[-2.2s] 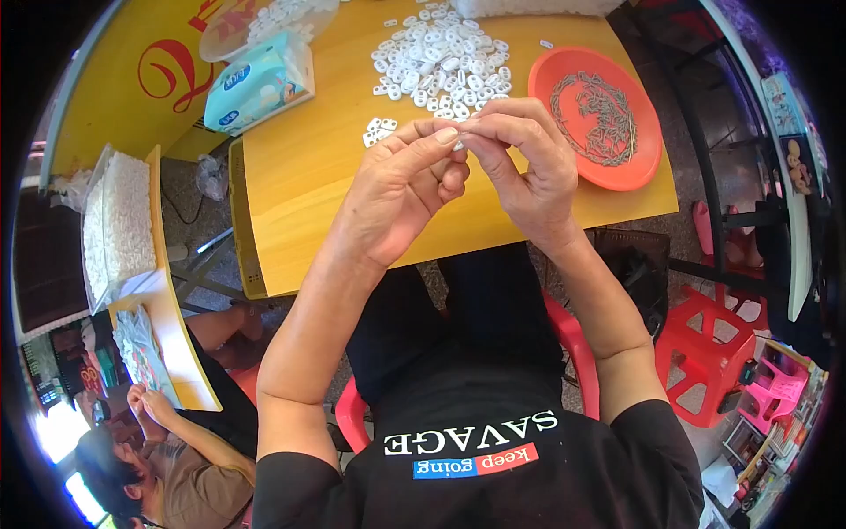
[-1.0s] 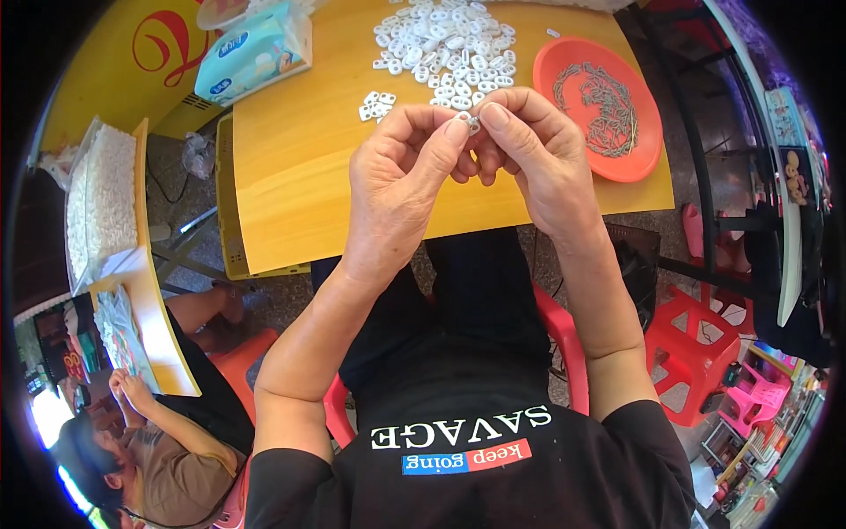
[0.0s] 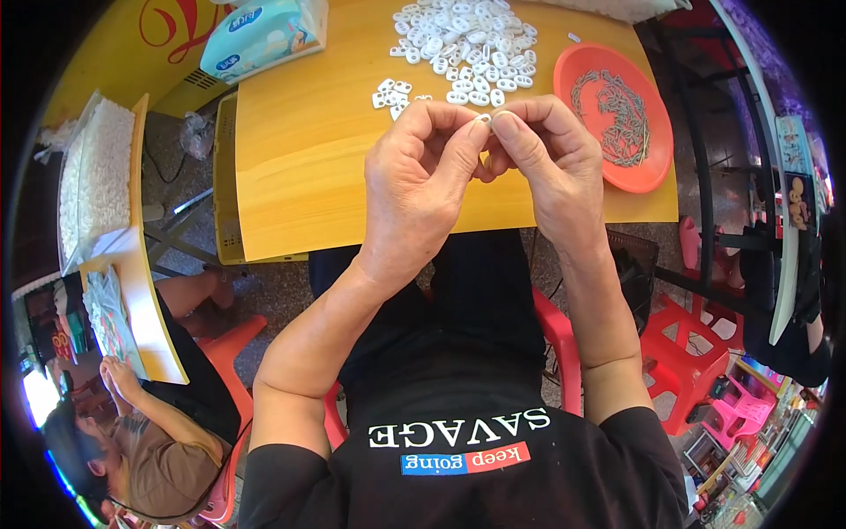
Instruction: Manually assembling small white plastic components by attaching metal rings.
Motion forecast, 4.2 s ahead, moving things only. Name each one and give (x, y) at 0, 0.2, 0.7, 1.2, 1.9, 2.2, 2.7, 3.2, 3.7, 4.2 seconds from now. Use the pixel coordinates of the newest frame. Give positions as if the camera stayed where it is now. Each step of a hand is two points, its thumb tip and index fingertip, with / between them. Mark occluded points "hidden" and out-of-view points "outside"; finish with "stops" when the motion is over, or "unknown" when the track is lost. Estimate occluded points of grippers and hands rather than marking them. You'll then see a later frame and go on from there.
small white two-hole plastic insert: (482, 119) (480, 116) (474, 132) (470, 162) (443, 147) (445, 150) (437, 146) stops
white oval plastic shell: hidden hidden (456, 99) (456, 99) (456, 99) (456, 99) (456, 99) (455, 98) (456, 115) (456, 135)
thin metal wire clip: hidden hidden (484, 131) (469, 138) (451, 147) (450, 144) (447, 141) (444, 138) hidden hidden
left hand: (485, 127)/(483, 125) (478, 119)/(474, 121) (468, 131)/(467, 139) (465, 167)/(460, 169) (439, 150)/(441, 150) (442, 152)/(443, 157) (436, 151)/(436, 156) (431, 144)/(432, 146) stops
right hand: (503, 119)/(496, 118) (501, 116)/(491, 116) (497, 130)/(503, 123) (486, 166)/(495, 163) (466, 144)/(472, 132) (461, 150)/(471, 141) (447, 145)/(449, 151) (469, 102)/(467, 92) (476, 153)/(463, 140) (472, 143)/(462, 128)

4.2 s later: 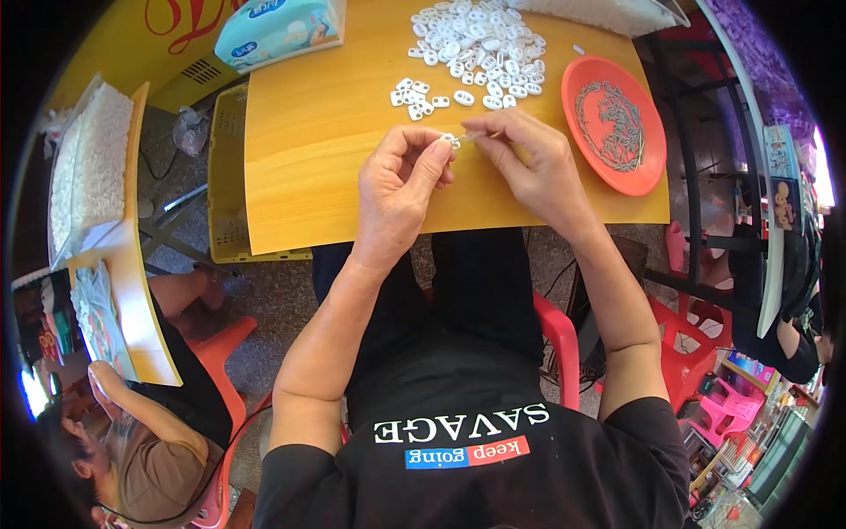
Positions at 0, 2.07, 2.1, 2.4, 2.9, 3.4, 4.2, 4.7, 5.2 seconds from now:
small white two-hole plastic insert: (451, 140) (466, 131) (467, 131) (469, 137) (465, 165) (450, 174) hidden hidden hidden
white oval plastic shell: (472, 135) (472, 124) (471, 124) (474, 132) (467, 158) (445, 169) hidden hidden hidden
small white two-hole plastic insert: (440, 102) (440, 102) (440, 102) (440, 102) (440, 102) (440, 102) (439, 102) (462, 111) (472, 111)
left hand: (446, 144)/(446, 145) (463, 137)/(466, 142) (463, 136)/(466, 141) (466, 145)/(464, 142) (478, 175)/(493, 139) (465, 185)/(480, 157) (293, 138)/(271, 106) (444, 131)/(442, 109) (455, 127)/(458, 120)
right hand: (485, 144)/(476, 129) (483, 128)/(480, 115) (483, 128)/(480, 116) (489, 132)/(482, 120) (484, 151)/(480, 96) (465, 167)/(468, 88) (452, 101)/(455, 93) (475, 110)/(460, 120) (482, 122)/(485, 110)

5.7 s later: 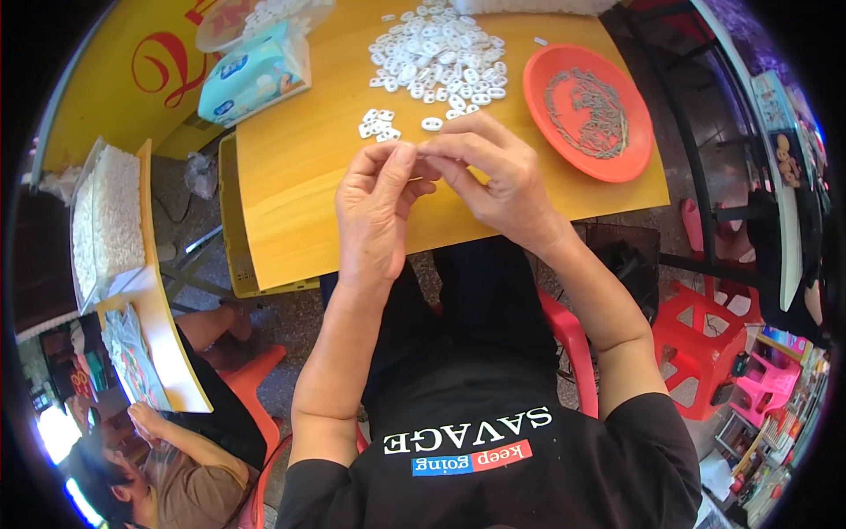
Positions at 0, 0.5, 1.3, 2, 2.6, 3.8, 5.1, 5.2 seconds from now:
small white two-hole plastic insert: (424, 145) (429, 154) (457, 160) (438, 150) (437, 148) stops
left hand: (402, 149)/(407, 146) (421, 163)/(419, 147) (448, 171)/(442, 164) (434, 158)/(430, 146) (435, 153)/(435, 146) (440, 154)/(439, 151) stops
right hand: (434, 161)/(432, 144) (440, 162)/(441, 153) (569, 118)/(571, 112) (586, 92)/(580, 75) (463, 135)/(454, 135) (452, 140)/(455, 142) (449, 142)/(458, 143) (445, 142)/(454, 146)

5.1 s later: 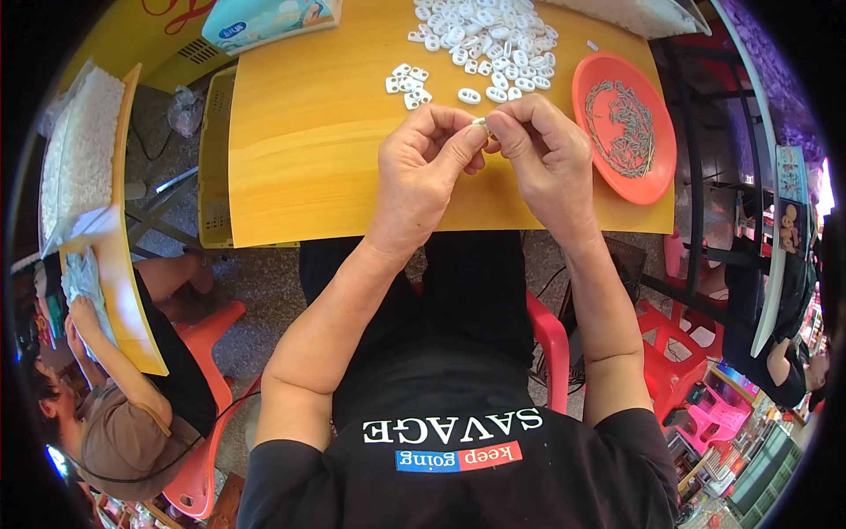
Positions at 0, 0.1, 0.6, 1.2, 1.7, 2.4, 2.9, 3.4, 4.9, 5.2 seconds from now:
small white two-hole plastic insert: (478, 122) (474, 120) (476, 118) (453, 110) (451, 107) (458, 109) (459, 110) (460, 111) (475, 117) (467, 157)
white oval plastic shell: (469, 97) (469, 97) (469, 97) (469, 97) (469, 91) (476, 95) (482, 98) (479, 102) (482, 110) (468, 149)
thin metal wire clip: hidden hidden (484, 125) (463, 113) hidden hidden hidden hidden hidden hidden
left hand: (481, 130)/(478, 128) (480, 128)/(476, 128) (476, 124)/(473, 123) (455, 117)/(453, 117) (445, 111)/(445, 109) (457, 115)/(454, 115) (460, 115)/(457, 116) (460, 115)/(457, 115) (460, 127)/(461, 109) (481, 167)/(504, 135)
right hand: (491, 119)/(499, 123) (487, 118)/(495, 124) (494, 118)/(499, 117) (495, 92)/(491, 94) (476, 95)/(480, 87) unknown

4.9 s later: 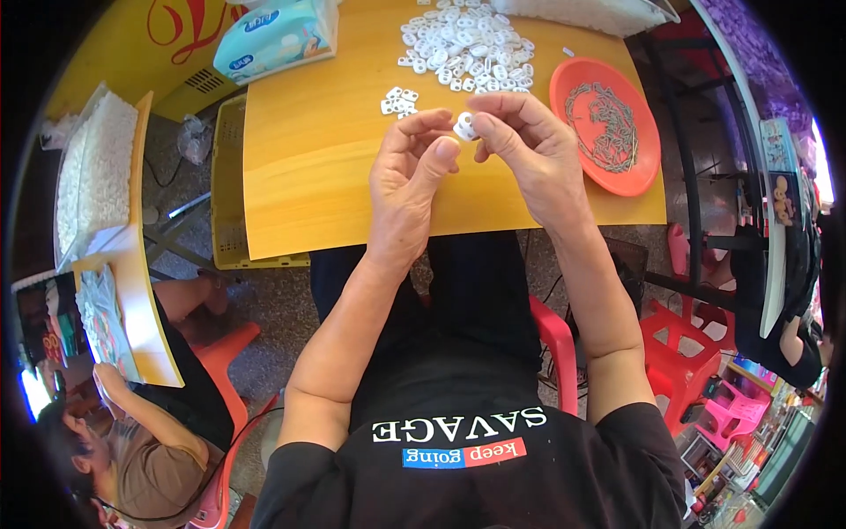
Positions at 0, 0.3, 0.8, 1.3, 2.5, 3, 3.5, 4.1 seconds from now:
small white two-hole plastic insert: (461, 131) (456, 165) (394, 166) hidden hidden hidden hidden hidden
white oval plastic shell: (467, 124) (456, 158) (399, 163) hidden hidden hidden hidden hidden
small white two-hole plastic insert: hidden hidden hidden hidden (439, 114) (443, 138) (448, 166) (459, 154)
left hand: (449, 141)/(450, 125) (467, 173)/(486, 144) (409, 169)/(416, 144) (223, 146)/(200, 133) (397, 138)/(404, 122) (413, 145)/(417, 132) (436, 170)/(438, 162) (455, 155)/(453, 147)
right hand: (482, 119)/(474, 105) (474, 153)/(473, 96) (414, 168)/(426, 96) (500, 107)/(500, 101) (445, 115)/(446, 107) (440, 134)/(436, 122) (459, 171)/(454, 133) (566, 125)/(569, 120)

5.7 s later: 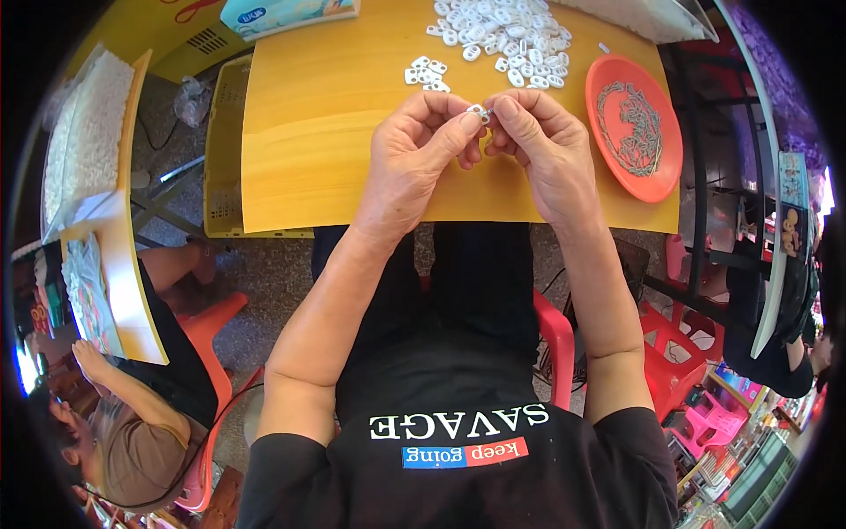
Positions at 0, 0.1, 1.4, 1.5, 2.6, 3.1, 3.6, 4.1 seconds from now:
white oval plastic shell: (519, 98) (519, 98) (519, 98) (519, 98) (519, 98) (511, 100) (497, 91) (493, 103)
left hand: (469, 114)/(473, 115) (471, 114)/(474, 116) (472, 112)/(469, 111) (473, 112)/(470, 112) (462, 112)/(461, 110) (458, 107)/(457, 106) stops
right hand: (507, 102)/(488, 102) (504, 102)/(486, 104) (493, 103)/(487, 105) (496, 104)/(490, 104) (538, 87)/(530, 80) (522, 103)/(519, 93) (511, 81)/(498, 79) (509, 100)/(503, 99)

